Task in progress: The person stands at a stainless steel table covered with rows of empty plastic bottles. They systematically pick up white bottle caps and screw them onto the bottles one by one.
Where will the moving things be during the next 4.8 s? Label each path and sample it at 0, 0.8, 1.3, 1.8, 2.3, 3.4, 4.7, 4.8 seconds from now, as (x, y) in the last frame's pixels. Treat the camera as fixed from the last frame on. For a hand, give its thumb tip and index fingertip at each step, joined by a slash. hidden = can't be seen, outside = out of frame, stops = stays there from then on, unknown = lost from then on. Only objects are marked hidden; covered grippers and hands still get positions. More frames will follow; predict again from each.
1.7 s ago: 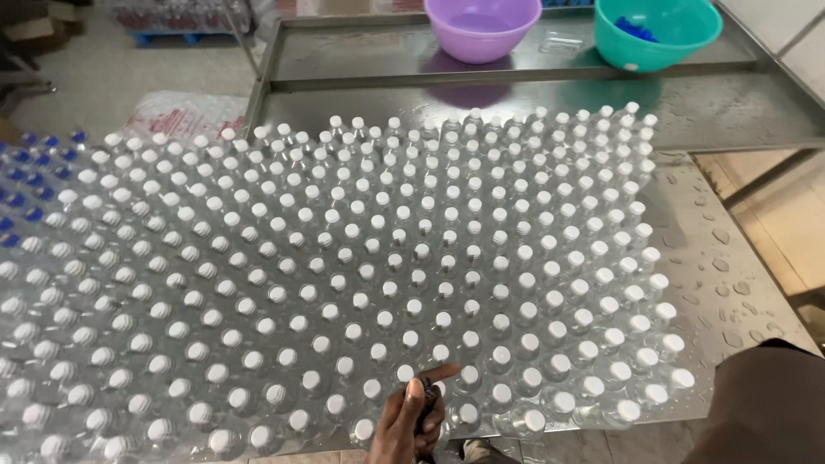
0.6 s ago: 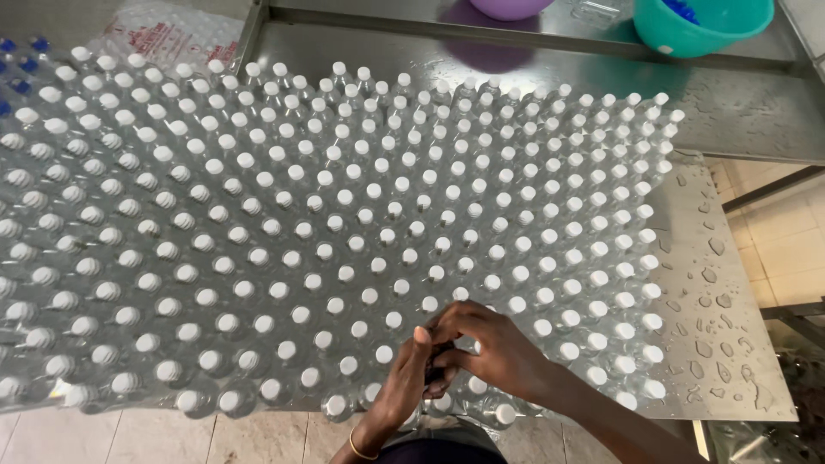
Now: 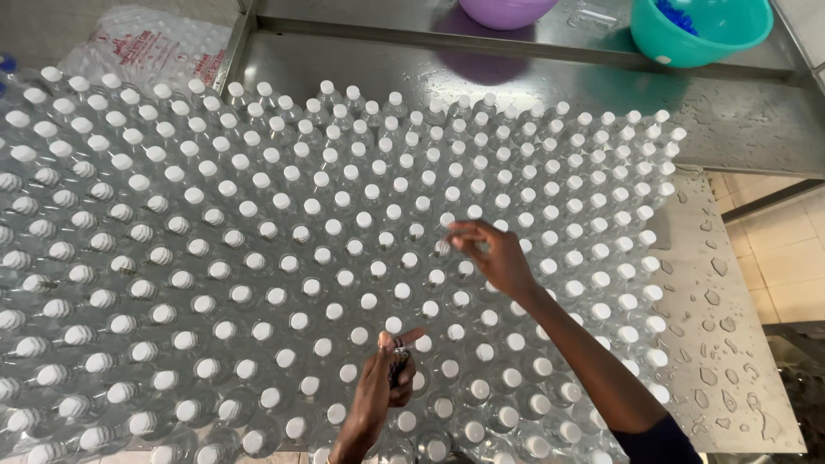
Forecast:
stack of printed plastic cap seals: (398, 362) (376, 374) (386, 364) (401, 366) (349, 367) (320, 385) (333, 377) (326, 385)
clear plastic cap seal: (445, 240) (446, 218) (448, 221) (424, 227) stops
clear plastic cap seal: hidden hidden hidden (396, 340) (340, 280) (328, 227) stops
left hand: (385, 334)/(424, 331) (358, 349)/(399, 340) (367, 336)/(406, 329) (391, 333)/(407, 372) (328, 345)/(362, 324) (292, 364)/(339, 339) (307, 355)/(344, 333) (301, 363)/(337, 338)
right hand: (455, 243)/(451, 230) (446, 226)/(449, 218) (445, 233)/(438, 209) (394, 351)/(392, 341) (343, 280)/(341, 272) (332, 237)/(322, 224) (352, 213)/(345, 206) (352, 202)/(343, 194)

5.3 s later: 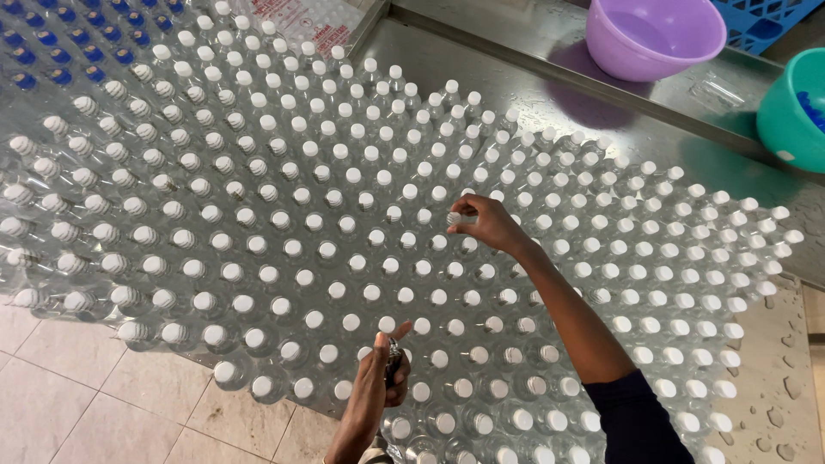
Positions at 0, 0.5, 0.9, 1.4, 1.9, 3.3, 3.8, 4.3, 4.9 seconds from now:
stack of printed plastic cap seals: (392, 361) (411, 347) (435, 339) (441, 350) (402, 354) (432, 343) (462, 354) (468, 356) (437, 352)
clear plastic cap seal: hidden hidden hidden (450, 324) (483, 213) (482, 216) stops
clear plastic cap seal: hidden hidden hidden hidden hidden hidden hidden (476, 334) (521, 206)
left hand: (380, 334)/(410, 323) (400, 320)/(428, 312) (418, 307)/(444, 345) (439, 319)/(449, 344) (393, 327)/(423, 320) (427, 314)/(455, 314) (459, 315)/(474, 348) (472, 325)/(472, 358) (434, 324)/(460, 323)
right hand: (450, 227)/(453, 213) (449, 233)/(443, 207) (438, 341)/(433, 319) (456, 312)/(453, 296) (487, 209)/(482, 204) (480, 228)/(472, 212) (462, 348)/(470, 338) (476, 338)/(475, 328) (524, 204)/(522, 195)

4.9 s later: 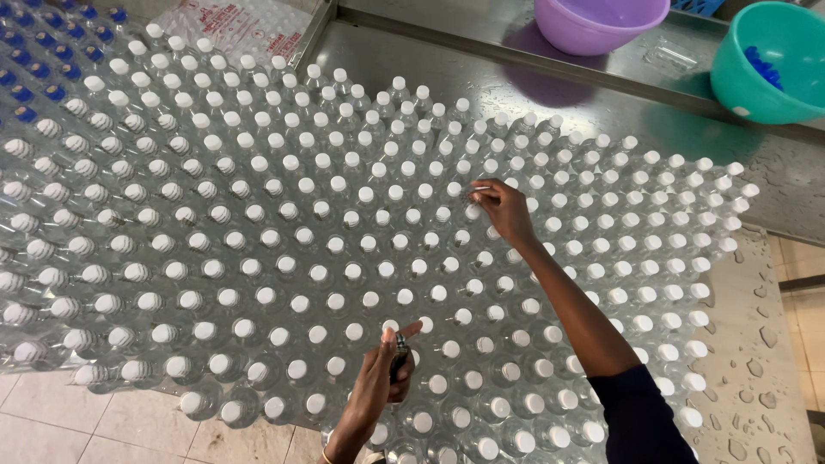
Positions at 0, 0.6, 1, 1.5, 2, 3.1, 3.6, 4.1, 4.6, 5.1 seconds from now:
stack of printed plastic cap seals: (398, 356) (393, 355) (389, 356) (386, 357) (383, 358) (398, 347) (439, 361) (427, 349) (399, 362) (404, 362)
clear plastic cap seal: hidden hidden hidden hidden hidden hidden (444, 344) (496, 222) (506, 207) (503, 206)
left hand: (389, 328)/(421, 323) (382, 328)/(416, 322) (377, 329)/(413, 322) (373, 330)/(407, 322) (372, 332)/(405, 325) (381, 317)/(427, 315) (435, 324)/(453, 360) (418, 321)/(453, 326) (387, 331)/(427, 333) (391, 328)/(435, 331)
right hand: (476, 195)/(473, 186) (467, 213)/(475, 206) (472, 206)/(474, 210) (470, 213)/(476, 215) (473, 218)/(476, 214) (451, 247)/(454, 231) (443, 353)/(444, 343) (497, 225)/(494, 215) (502, 206)/(507, 199) (497, 214)/(503, 187)

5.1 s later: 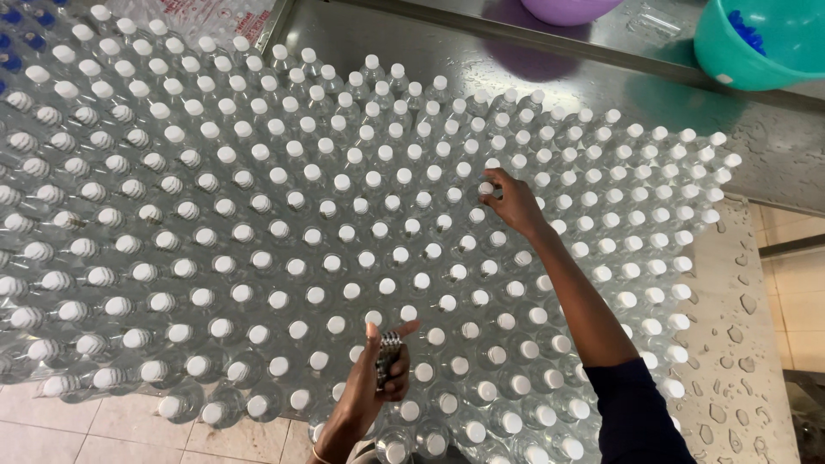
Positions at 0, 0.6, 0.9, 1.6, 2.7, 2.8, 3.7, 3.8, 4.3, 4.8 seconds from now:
stack of printed plastic cap seals: (387, 357) (431, 358) (431, 352) (413, 354) (451, 365) (456, 371) (448, 357) stops
clear plastic cap seal: hidden (440, 343) (504, 234) (513, 210) hidden hidden hidden hidden hidden hidden
clear plastic cap seal: hidden hidden hidden hidden (457, 353) (465, 355) (546, 210) (541, 219) (542, 229) (539, 230)
left hand: (371, 324)/(419, 323) (430, 314)/(445, 354) (425, 320)/(464, 323) (404, 320)/(438, 322) (445, 317)/(480, 353) (454, 320)/(484, 358) (445, 328)/(477, 331) stops
right hand: (481, 198)/(486, 169) (443, 347)/(448, 337) (499, 240)/(499, 219) (504, 217)/(508, 204) (448, 359)/(458, 347) (455, 355)/(462, 349) (546, 213)/(540, 203) (545, 219)/(539, 211) (535, 229)/(537, 220) (534, 239)/(528, 221)

